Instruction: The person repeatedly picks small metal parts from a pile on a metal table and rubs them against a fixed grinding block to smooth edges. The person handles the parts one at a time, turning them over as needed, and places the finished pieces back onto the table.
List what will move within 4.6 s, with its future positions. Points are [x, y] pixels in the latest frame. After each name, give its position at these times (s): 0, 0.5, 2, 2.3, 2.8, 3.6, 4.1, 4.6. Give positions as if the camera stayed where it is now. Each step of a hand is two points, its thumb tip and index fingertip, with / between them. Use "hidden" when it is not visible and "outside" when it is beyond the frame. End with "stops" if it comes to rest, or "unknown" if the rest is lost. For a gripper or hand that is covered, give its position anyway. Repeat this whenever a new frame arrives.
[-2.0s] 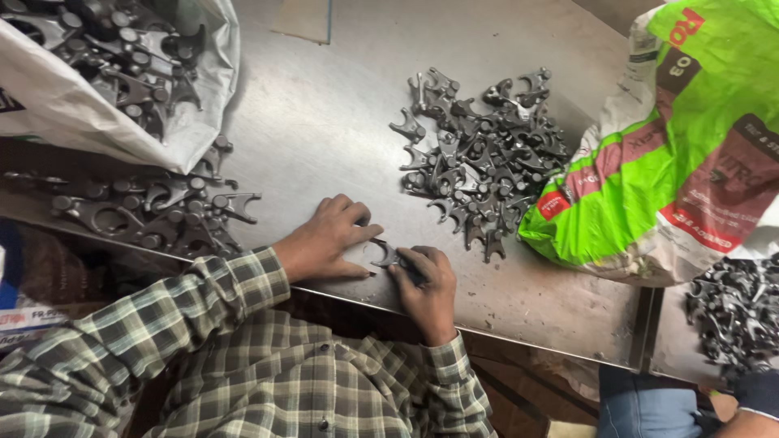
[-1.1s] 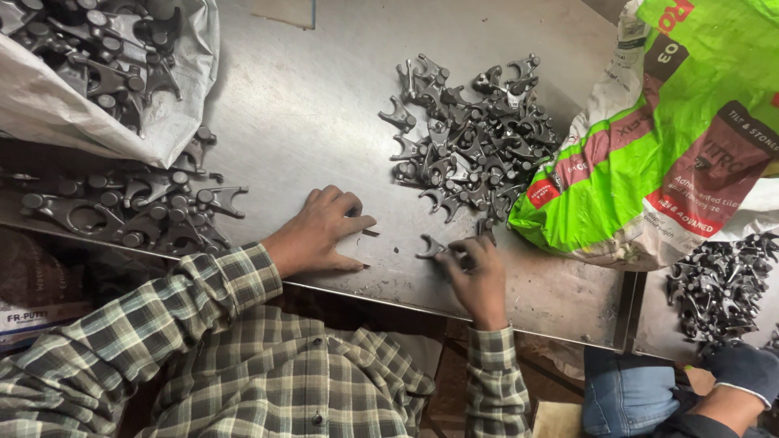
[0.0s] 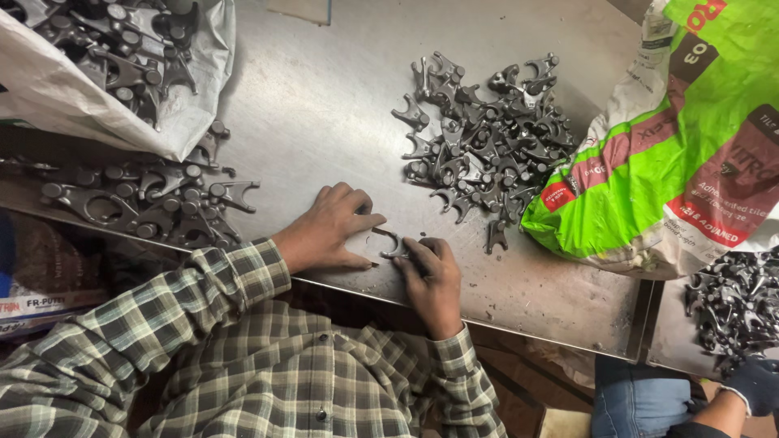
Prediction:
small metal shift fork: [398, 248] [406, 252] [398, 252] [477, 256] hidden hidden hidden hidden
small metal shift fork: [453, 202] [453, 202] [453, 202] [453, 202] [451, 204] [397, 249] [564, 290] [412, 182]
right hand: [399, 259]/[408, 238] [407, 265]/[414, 242] [395, 259]/[405, 240] [482, 260]/[483, 243] [449, 214]/[464, 199] [400, 258]/[410, 240] [569, 249]/[560, 229] [393, 183]/[413, 145]

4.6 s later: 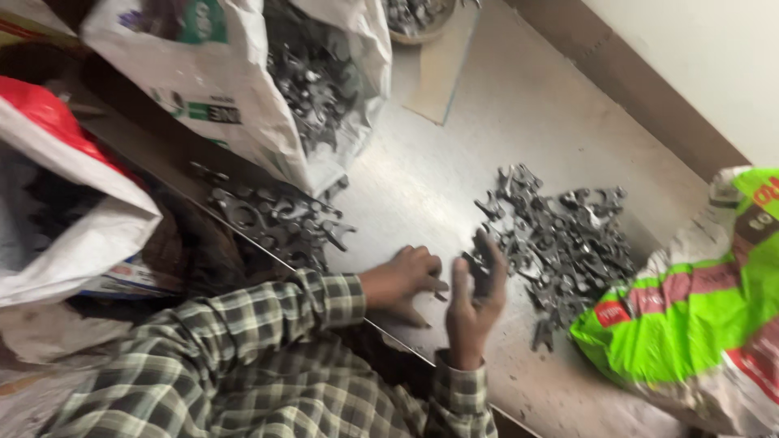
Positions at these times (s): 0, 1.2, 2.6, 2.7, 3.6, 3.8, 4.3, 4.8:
small metal shift fork: [543, 332] [464, 337] hidden hidden hidden hidden hidden hidden
small metal shift fork: hidden [507, 265] [502, 273] [510, 298] [443, 319] [439, 316] [517, 322] hidden
small metal shift fork: hidden hidden hidden [486, 273] [486, 273] [486, 273] [486, 273] [497, 317]
right hand: [461, 257]/[486, 230] [458, 347]/[477, 325] [489, 266]/[504, 264] [496, 288]/[506, 285] [445, 331]/[457, 316] [437, 327]/[450, 310] [492, 304]/[501, 302] [491, 316]/[492, 313]

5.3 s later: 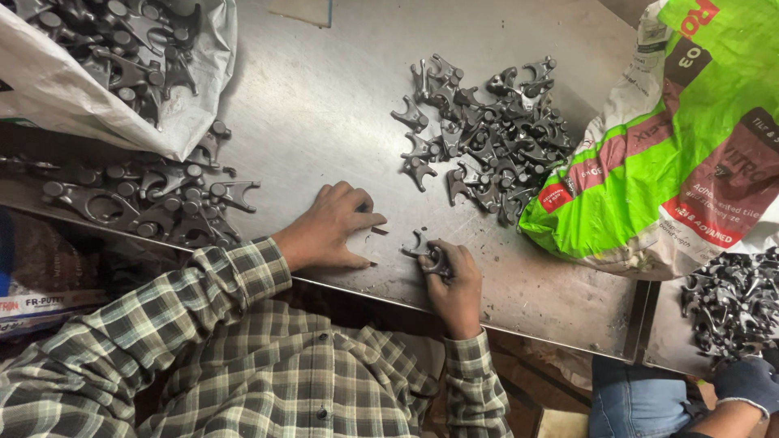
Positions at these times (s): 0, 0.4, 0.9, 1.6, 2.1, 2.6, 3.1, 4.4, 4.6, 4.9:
small metal shift fork: [424, 253] [398, 250] [462, 276] hidden hidden hidden hidden hidden hidden hidden
small metal shift fork: [417, 170] [417, 170] [417, 170] [425, 178] [431, 184] [435, 219] [409, 250] hidden hidden hidden
small metal shift fork: hidden hidden hidden hidden hidden [421, 185] [421, 185] [409, 248] [394, 248] [420, 251]
right hand: [424, 260]/[434, 243] [404, 260]/[409, 241] [460, 255]/[453, 242] [401, 136]/[429, 96] [426, 185]/[436, 171] [419, 220]/[433, 198] [409, 259]/[418, 239] [414, 259]/[423, 240] [399, 258]/[407, 242] [418, 259]/[423, 239]

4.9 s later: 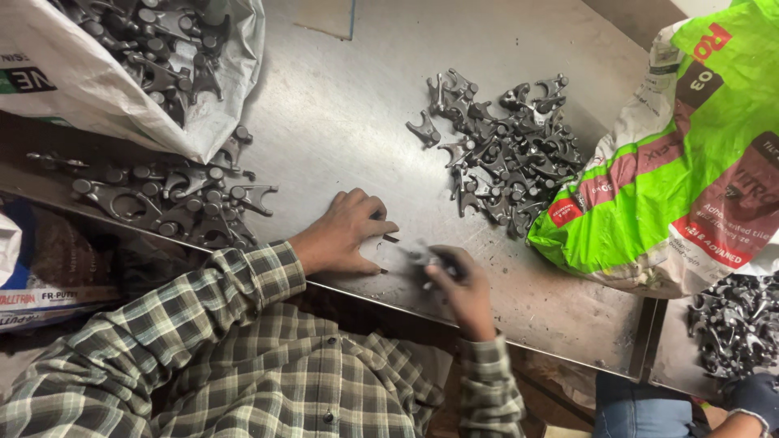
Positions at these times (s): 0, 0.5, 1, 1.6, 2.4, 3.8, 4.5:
small metal shift fork: [425, 131] [425, 132] [429, 244] [407, 258] [454, 167] hidden hidden
small metal shift fork: hidden hidden hidden hidden hidden [466, 226] [404, 257]
right hand: [426, 268]/[431, 249] [426, 144]/[431, 124] [424, 244]/[430, 236] [411, 264]/[415, 252] [458, 214]/[474, 160] [467, 236]/[482, 222] [404, 268]/[416, 250]

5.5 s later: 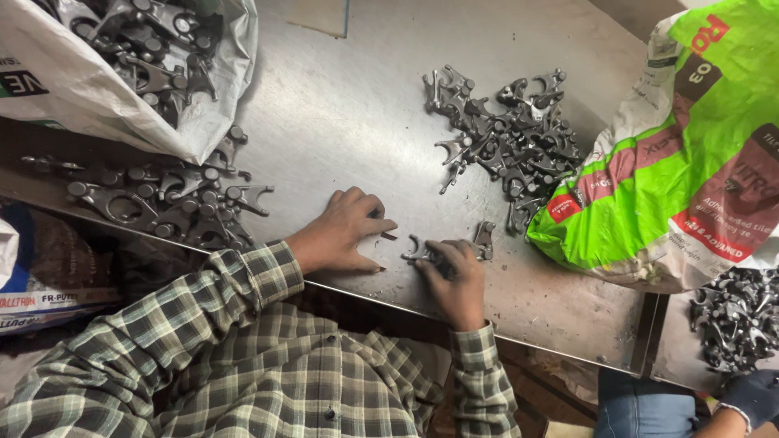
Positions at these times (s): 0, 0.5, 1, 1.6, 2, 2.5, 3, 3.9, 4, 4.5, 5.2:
small metal shift fork: [424, 253] [400, 252] hidden hidden hidden hidden hidden hidden hidden hidden hidden
small metal shift fork: [481, 252] [481, 252] [474, 254] [446, 264] [408, 259] [401, 253] [524, 267] hidden hidden hidden hidden
small metal shift fork: [484, 234] [484, 234] [484, 234] [484, 234] [484, 234] [484, 234] [481, 239] [434, 272] [432, 267] [410, 258] [409, 257]
right hand: [419, 261]/[430, 242] [400, 266]/[409, 243] [475, 271]/[482, 251] [438, 273]/[452, 253] [406, 268]/[416, 247] [397, 263]/[407, 243] [490, 258]/[499, 248] [430, 277]/[442, 258] [431, 272]/[442, 257] [412, 264]/[418, 248] [413, 267]/[420, 252]

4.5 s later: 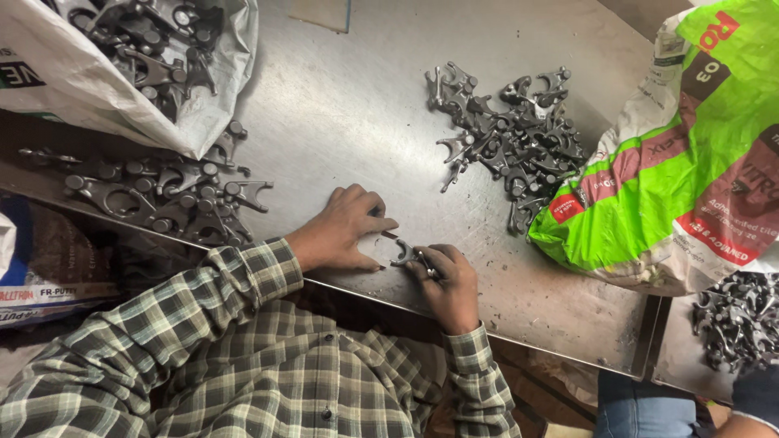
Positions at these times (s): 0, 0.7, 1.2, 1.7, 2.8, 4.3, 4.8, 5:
small metal shift fork: [410, 257] [409, 256] [417, 250] [530, 295] hidden hidden hidden hidden
small metal shift fork: hidden hidden hidden hidden hidden [416, 256] [400, 255] [433, 266]
right hand: [412, 263]/[418, 246] [413, 266]/[420, 251] [415, 258]/[424, 242] [574, 294]/[551, 276] [403, 60]/[436, 44] [418, 267]/[432, 248] [401, 266]/[412, 248] [433, 270]/[438, 258]

